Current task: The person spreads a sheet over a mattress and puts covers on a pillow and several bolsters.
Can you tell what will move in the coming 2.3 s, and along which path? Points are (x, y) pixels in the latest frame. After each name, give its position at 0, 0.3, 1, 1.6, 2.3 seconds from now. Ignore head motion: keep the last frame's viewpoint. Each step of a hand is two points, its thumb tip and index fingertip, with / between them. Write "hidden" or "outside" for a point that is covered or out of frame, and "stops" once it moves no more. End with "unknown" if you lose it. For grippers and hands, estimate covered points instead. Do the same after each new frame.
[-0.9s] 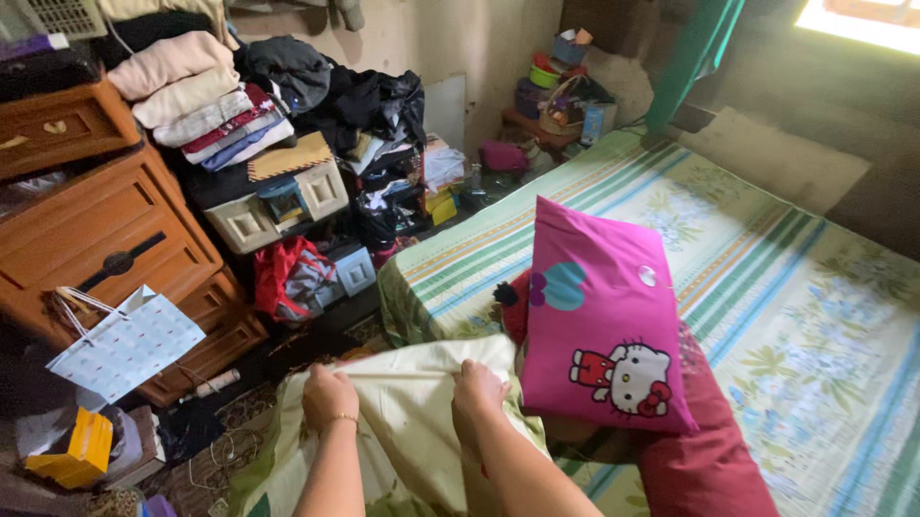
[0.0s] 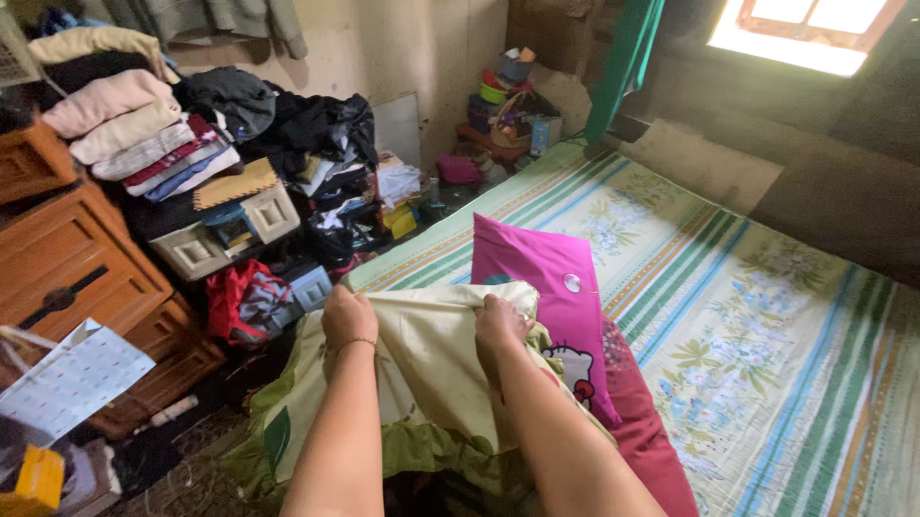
cream pillow with green ruffled cover: (424, 373) (452, 355) (516, 313) (560, 283) (552, 284)
left hand: (355, 293)/(349, 297) (400, 265)/(390, 267) (486, 224)/(478, 225) (536, 201)/(528, 200) (521, 241)/(515, 241)
right hand: (478, 311)/(486, 308) (515, 297)/(522, 293) (592, 276)/(601, 275) (629, 253)/(636, 254) (610, 280)/(615, 280)

